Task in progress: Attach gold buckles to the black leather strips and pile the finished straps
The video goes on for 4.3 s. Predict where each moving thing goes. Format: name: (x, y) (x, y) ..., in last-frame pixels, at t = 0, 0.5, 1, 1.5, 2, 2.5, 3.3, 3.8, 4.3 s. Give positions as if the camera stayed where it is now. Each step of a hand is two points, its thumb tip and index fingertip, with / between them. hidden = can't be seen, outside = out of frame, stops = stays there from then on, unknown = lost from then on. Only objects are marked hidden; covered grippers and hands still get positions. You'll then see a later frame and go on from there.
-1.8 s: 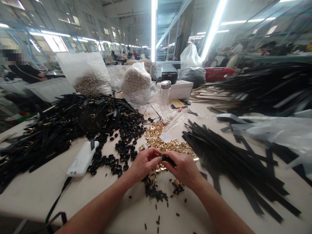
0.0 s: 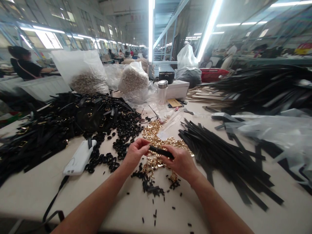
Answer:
black leather strip: (162, 152) (162, 152) (162, 153) (157, 151) (162, 156) (163, 159) (162, 158) (167, 152) (167, 152)
left hand: (151, 146)/(149, 144) (149, 144)/(148, 141) (152, 147)/(152, 144) (159, 155)/(157, 152) (157, 154)/(155, 157) (155, 154)/(152, 161) (159, 153)/(155, 160) (152, 162)/(151, 158) (153, 157)/(153, 154)
right hand: (163, 156)/(162, 148) (161, 157)/(161, 146) (161, 156)/(159, 151) (163, 155)/(158, 147) (158, 159)/(157, 152) (160, 160)/(160, 160) (158, 156)/(158, 155) (165, 151)/(165, 154) (165, 152)/(164, 153)

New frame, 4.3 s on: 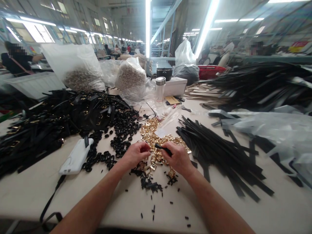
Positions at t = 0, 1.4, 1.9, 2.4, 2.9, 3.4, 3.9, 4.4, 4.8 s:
left hand: (151, 154)/(151, 151) (147, 149)/(148, 149) (151, 145)/(150, 146) (151, 145)/(150, 146) (152, 147)/(152, 149) (151, 146)/(152, 148) (151, 150)/(151, 153) stops

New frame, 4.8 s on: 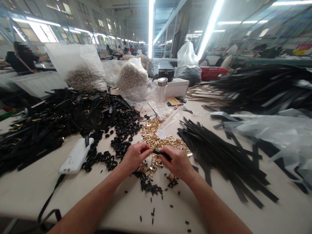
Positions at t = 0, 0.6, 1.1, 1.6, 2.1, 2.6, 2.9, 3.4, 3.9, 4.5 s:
gold buckle: (154, 151) (154, 152) (155, 153) stops
left hand: (152, 150)/(151, 154) (153, 151)/(151, 154) (154, 153)/(151, 155) (154, 154)/(152, 156) (154, 160)/(152, 160) (153, 162)/(152, 160) (152, 158)/(153, 159) stops

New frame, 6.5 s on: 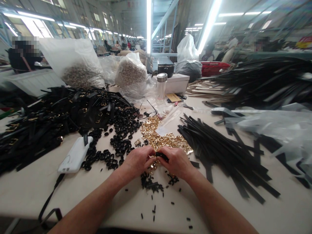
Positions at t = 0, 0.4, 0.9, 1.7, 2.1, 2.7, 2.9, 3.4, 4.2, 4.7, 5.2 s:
left hand: (155, 158)/(152, 158) (154, 160)/(152, 160) (153, 161)/(152, 160) (153, 161)/(153, 160) (154, 161)/(152, 160) (154, 161)/(152, 160) (154, 161)/(152, 160) (153, 162)/(152, 160) (153, 161)/(152, 160) (153, 161)/(152, 160) (153, 154)/(154, 148)

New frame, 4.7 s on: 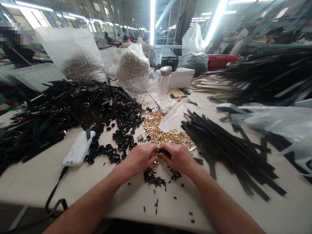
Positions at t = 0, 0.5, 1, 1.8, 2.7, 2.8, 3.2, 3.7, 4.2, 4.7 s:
black keeper loop: hidden hidden hidden hidden hidden hidden hidden (130, 134) (134, 134) (149, 138)
left hand: (156, 156)/(155, 156) (156, 149)/(157, 143) (160, 148)/(160, 143) (161, 151)/(158, 149) (159, 149)/(159, 150) (159, 149)/(158, 149) (160, 146)/(158, 145) (133, 136)/(133, 135) (133, 138)/(134, 139) (148, 138)/(146, 140)
right hand: (161, 153)/(161, 151) (162, 150)/(162, 148) (161, 149)/(161, 148) (156, 155)/(156, 146) (157, 153)/(159, 151) (157, 152)/(158, 149) (159, 151)/(158, 148) (162, 148)/(161, 149) stops

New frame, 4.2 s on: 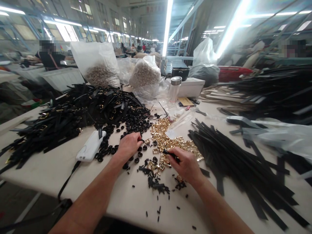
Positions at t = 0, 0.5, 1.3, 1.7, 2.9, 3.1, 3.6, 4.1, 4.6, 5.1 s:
black leather strip: (173, 156) (172, 156) (172, 156) (172, 157) (170, 157) (169, 154) (167, 150) (166, 152) (165, 153) (164, 157)
black keeper loop: (141, 138) (156, 143) (163, 152) (163, 153) (165, 154) (164, 151) (163, 146) (161, 149) (160, 150) (160, 155)
left hand: (140, 141)/(141, 142) (155, 144)/(153, 145) (165, 150)/(162, 148) (164, 150)/(163, 149) (166, 154)/(164, 152) (164, 148)/(161, 146) (167, 155)/(166, 150) (167, 162)/(167, 160) (164, 162)/(165, 163) (162, 165)/(163, 162)
right hand: (168, 155)/(168, 155) (168, 155)/(167, 155) (167, 155)/(167, 156) (167, 155)/(167, 157) (166, 159)/(167, 140) (166, 157)/(166, 142) (168, 154)/(165, 147) (167, 156)/(163, 148) (167, 157)/(163, 150) (166, 161)/(165, 159)

